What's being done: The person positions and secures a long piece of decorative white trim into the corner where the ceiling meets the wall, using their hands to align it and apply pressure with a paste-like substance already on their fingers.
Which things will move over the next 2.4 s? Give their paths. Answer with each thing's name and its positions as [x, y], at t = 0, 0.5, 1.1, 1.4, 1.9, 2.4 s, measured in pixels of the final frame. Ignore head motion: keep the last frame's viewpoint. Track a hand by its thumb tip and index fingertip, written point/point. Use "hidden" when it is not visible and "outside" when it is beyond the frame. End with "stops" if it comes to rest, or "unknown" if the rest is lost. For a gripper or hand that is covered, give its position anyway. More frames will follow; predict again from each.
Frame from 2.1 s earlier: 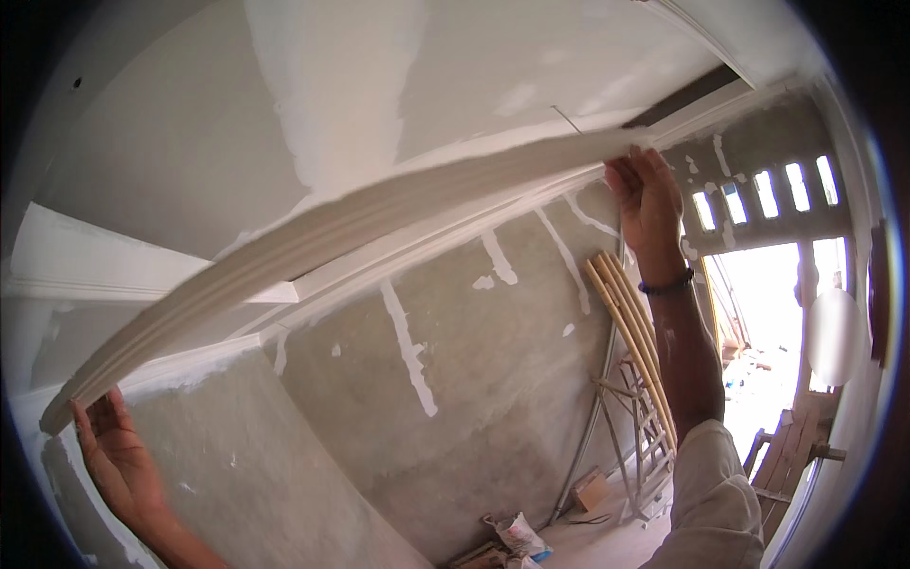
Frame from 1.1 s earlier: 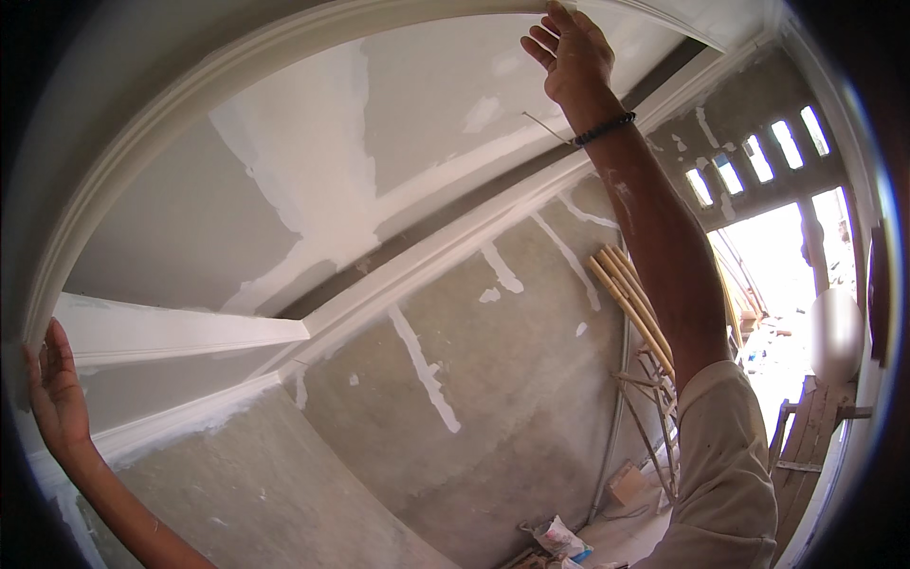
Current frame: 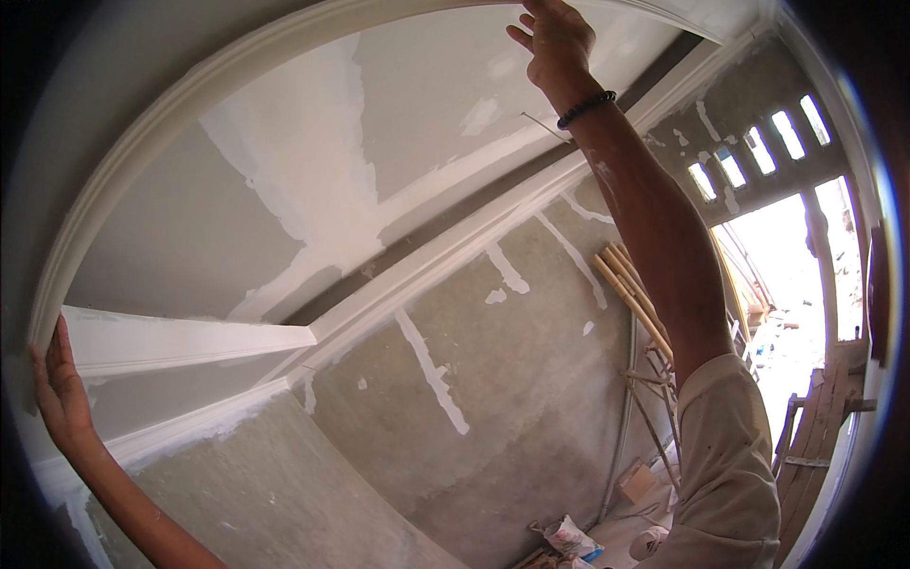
long white decorative trim molding: [196, 88] [194, 90] [198, 85] [204, 80] stops

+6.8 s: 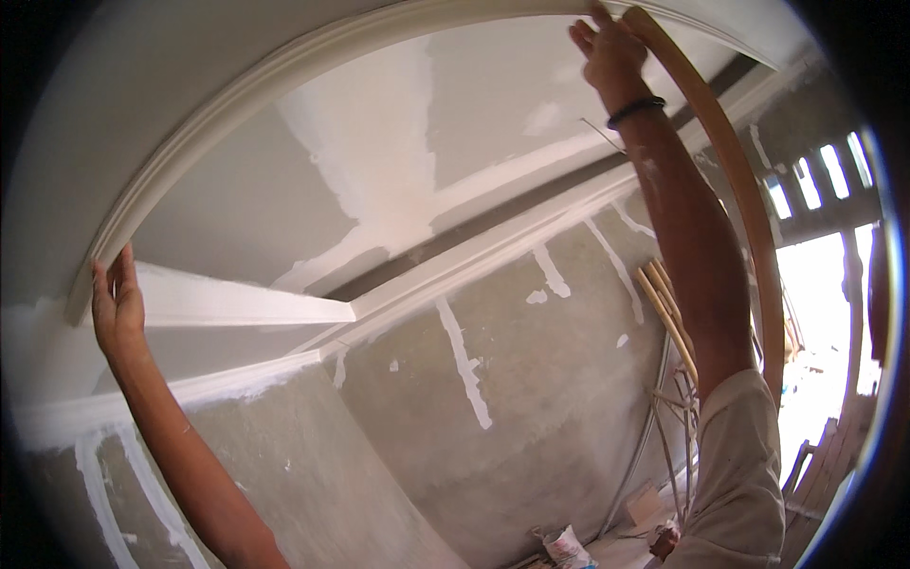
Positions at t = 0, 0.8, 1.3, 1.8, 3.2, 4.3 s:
long white decorative trim molding: [291, 65] [313, 54] [310, 56] [314, 56] [245, 103] [173, 148]
left hand: [95, 254]/[104, 241] [106, 250]/[106, 244] [95, 261]/[105, 248] [98, 258]/[106, 246] [122, 212]/[138, 202] [138, 195]/[144, 215]
right hand: [592, 22]/[606, 13] [583, 6]/[591, 11] [586, 4]/[598, 17] [582, 3]/[595, 15] [344, 115]/[336, 81] [205, 132]/[184, 125]

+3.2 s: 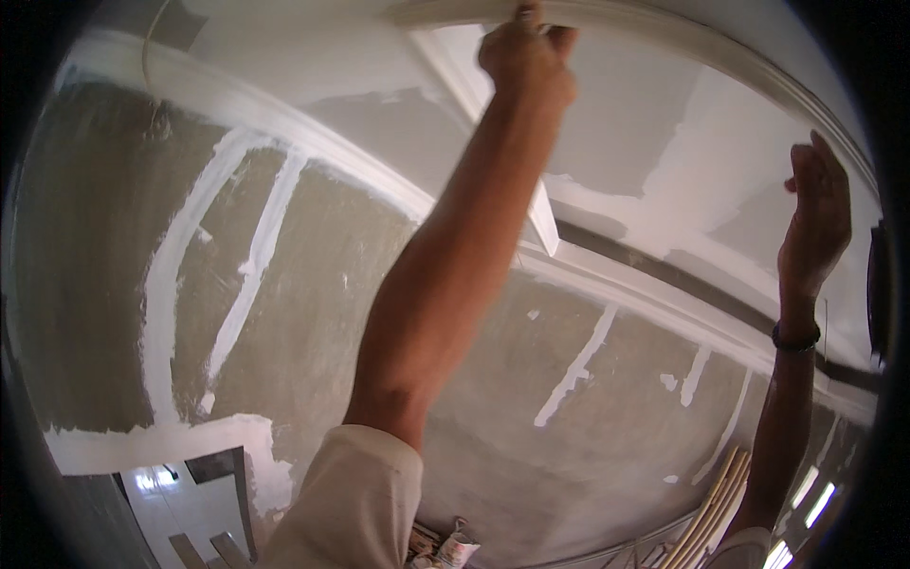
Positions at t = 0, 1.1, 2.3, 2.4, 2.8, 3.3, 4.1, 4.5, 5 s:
long white decorative trim molding: [739, 63] [650, 13] [651, 17] [651, 15] [651, 11] stops
left hand: outside/[540, 5] [565, 1]/[548, 20] [515, 7]/[529, 13] [518, 8]/[532, 16] [510, 5]/[527, 14] [510, 6]/[524, 12] [507, 8]/[520, 14] [505, 8]/[517, 14] [512, 4]/[523, 9]
right hand: [787, 157]/[798, 131] [681, 34]/[667, 9] [679, 39]/[665, 15] [682, 40]/[668, 17] [683, 37]/[668, 11] [680, 36]/[667, 11] [675, 35]/[660, 10] stops

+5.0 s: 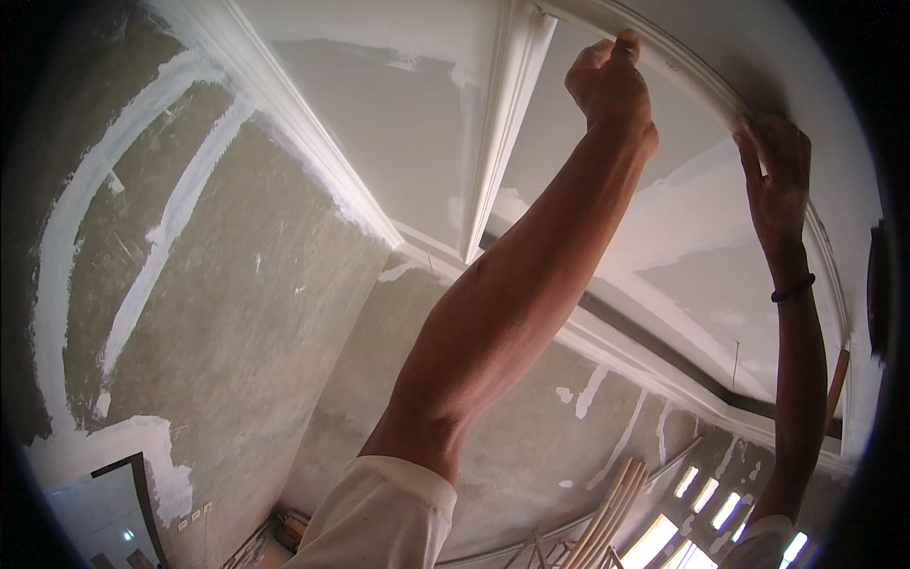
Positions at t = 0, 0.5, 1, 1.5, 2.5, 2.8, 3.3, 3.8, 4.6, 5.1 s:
long white decorative trim molding: [739, 114] [737, 111] [739, 111] [740, 112] [776, 173] [775, 179] [775, 182] [776, 180] [787, 205] [785, 201]
left hand: [631, 38]/[620, 43] [629, 36]/[623, 43] [628, 37]/[617, 45] [628, 40]/[612, 46] [604, 15]/[570, 16] [604, 13]/[576, 20] [596, 12]/[572, 20] [586, 6]/[560, 18] outside/[514, 10] outside/[502, 7]
right hand: [742, 136]/[743, 115] [741, 136]/[743, 115] [740, 136]/[742, 115] [740, 135]/[742, 114] [827, 306]/[812, 305] [839, 301]/[822, 299] [839, 297]/[823, 298] [839, 319]/[823, 315] stops

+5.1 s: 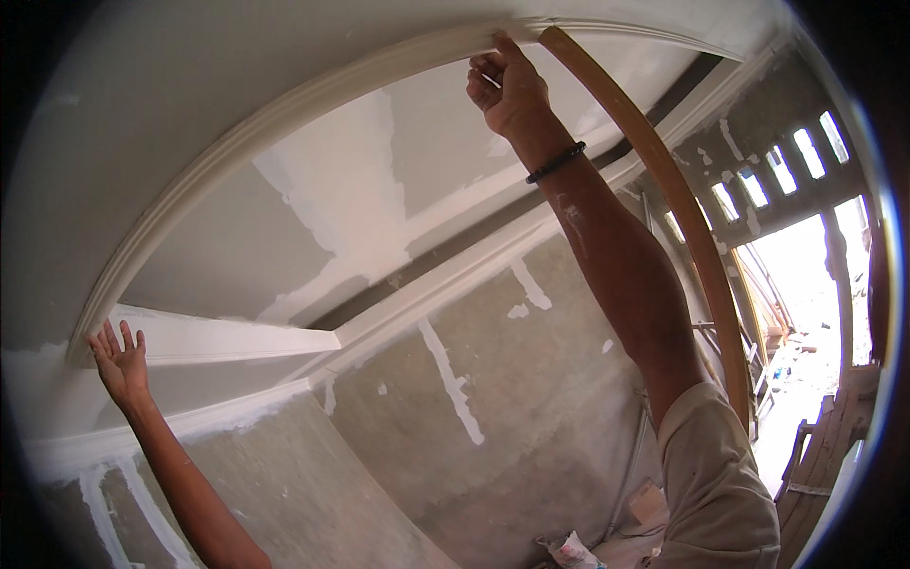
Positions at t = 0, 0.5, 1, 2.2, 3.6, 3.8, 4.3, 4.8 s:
right hand: [496, 32]/[480, 55] [495, 31]/[487, 54] [493, 33]/[492, 54] [497, 33]/[482, 55] [513, 36]/[503, 55] [519, 39]/[502, 56] [517, 38]/[496, 56] [517, 36]/[504, 54]

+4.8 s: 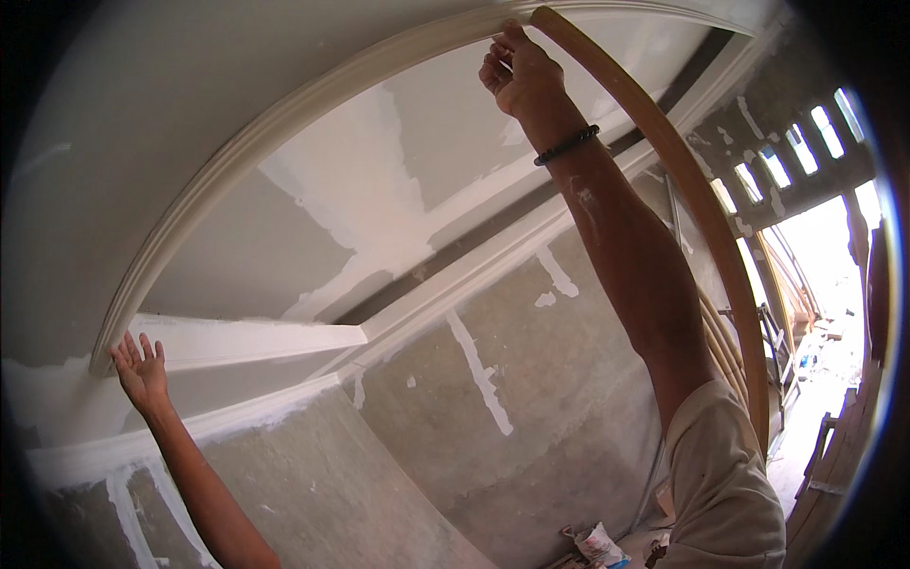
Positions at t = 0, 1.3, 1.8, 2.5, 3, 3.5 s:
long white decorative trim molding: [270, 131] [244, 152] [224, 167] [203, 192] [198, 194] [187, 201]
left hand: [107, 346]/[120, 334] [110, 344]/[120, 328] [110, 339]/[126, 326] [113, 336]/[128, 319] stops
right hand: [506, 21]/[496, 40] [531, 26]/[516, 38] [253, 193]/[250, 158] [229, 170]/[226, 162] [246, 158]/[239, 139] [264, 144]/[258, 109]

